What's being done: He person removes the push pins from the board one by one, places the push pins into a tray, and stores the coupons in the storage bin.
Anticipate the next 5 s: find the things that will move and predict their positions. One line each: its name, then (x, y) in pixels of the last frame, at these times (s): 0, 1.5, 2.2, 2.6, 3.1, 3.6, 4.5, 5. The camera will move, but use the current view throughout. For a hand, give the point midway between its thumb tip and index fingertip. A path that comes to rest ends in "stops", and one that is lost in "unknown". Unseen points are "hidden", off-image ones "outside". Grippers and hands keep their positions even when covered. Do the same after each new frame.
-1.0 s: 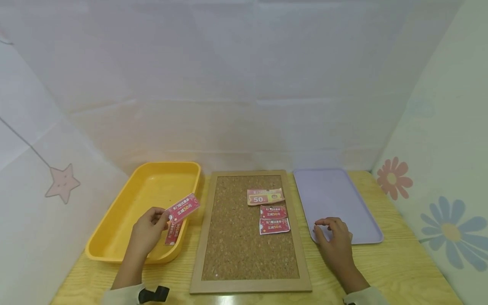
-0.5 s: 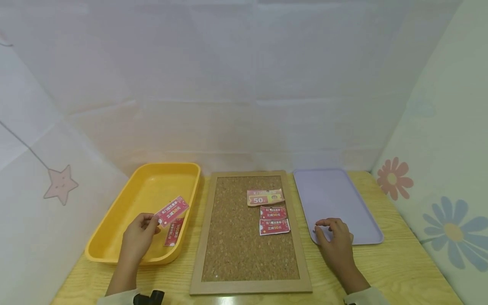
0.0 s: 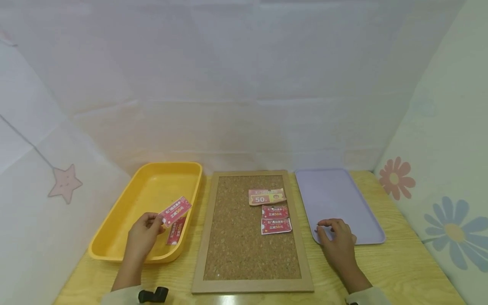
red coupon: (175, 211) (173, 217) (173, 229) stops
left hand: (155, 216) (157, 220) (156, 217) (168, 214) (220, 222) (239, 217) (258, 200) (257, 207)
right hand: (312, 226) (311, 228) (310, 227) (309, 226) (293, 221) (278, 215) (270, 212) (269, 217)

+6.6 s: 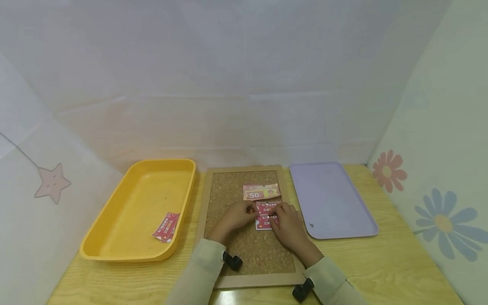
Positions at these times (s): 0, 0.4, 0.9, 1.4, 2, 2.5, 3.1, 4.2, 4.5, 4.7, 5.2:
metal push pin: (269, 217) (269, 217) (269, 217) (269, 217) (269, 217) (269, 217) (269, 217) (269, 217) (270, 216) (271, 214) (279, 212)

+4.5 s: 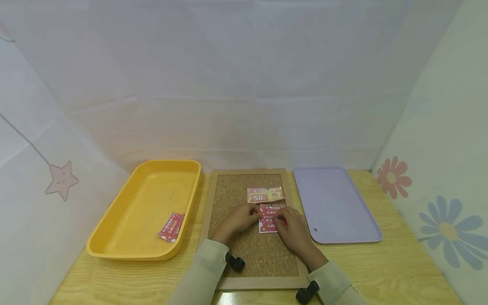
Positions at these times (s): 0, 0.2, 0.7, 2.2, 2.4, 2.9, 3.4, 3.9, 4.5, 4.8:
red coupon with white border: (270, 225) (270, 225) (271, 224) (245, 222) (240, 220) (214, 211) (184, 205) (168, 213) (167, 215) (168, 217)
metal push pin: (274, 219) (275, 217) (283, 215) (308, 224) (312, 224) (325, 223) stops
left hand: (256, 216) (256, 215) (253, 214) (225, 212) (219, 210) (193, 204) (161, 204) (144, 213) (144, 217) (144, 218)
right hand: (268, 219) (270, 218) (276, 217) (303, 225) (308, 225) (321, 224) stops

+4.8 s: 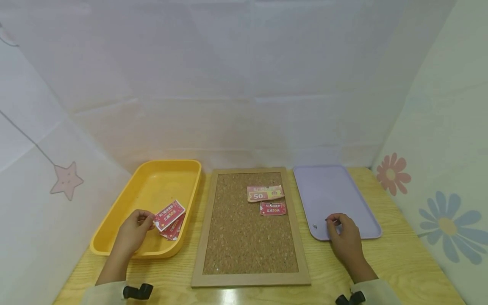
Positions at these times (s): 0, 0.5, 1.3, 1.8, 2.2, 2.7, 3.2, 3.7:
red coupon with white border: (169, 215) (169, 221) (168, 232) stops
left hand: (146, 216) (148, 217) (159, 209) (215, 221) (231, 220) (239, 212) (248, 205) (253, 200)
right hand: (322, 221) (323, 221) (323, 220) (321, 218) (304, 219) (281, 211) (273, 205) (271, 195)

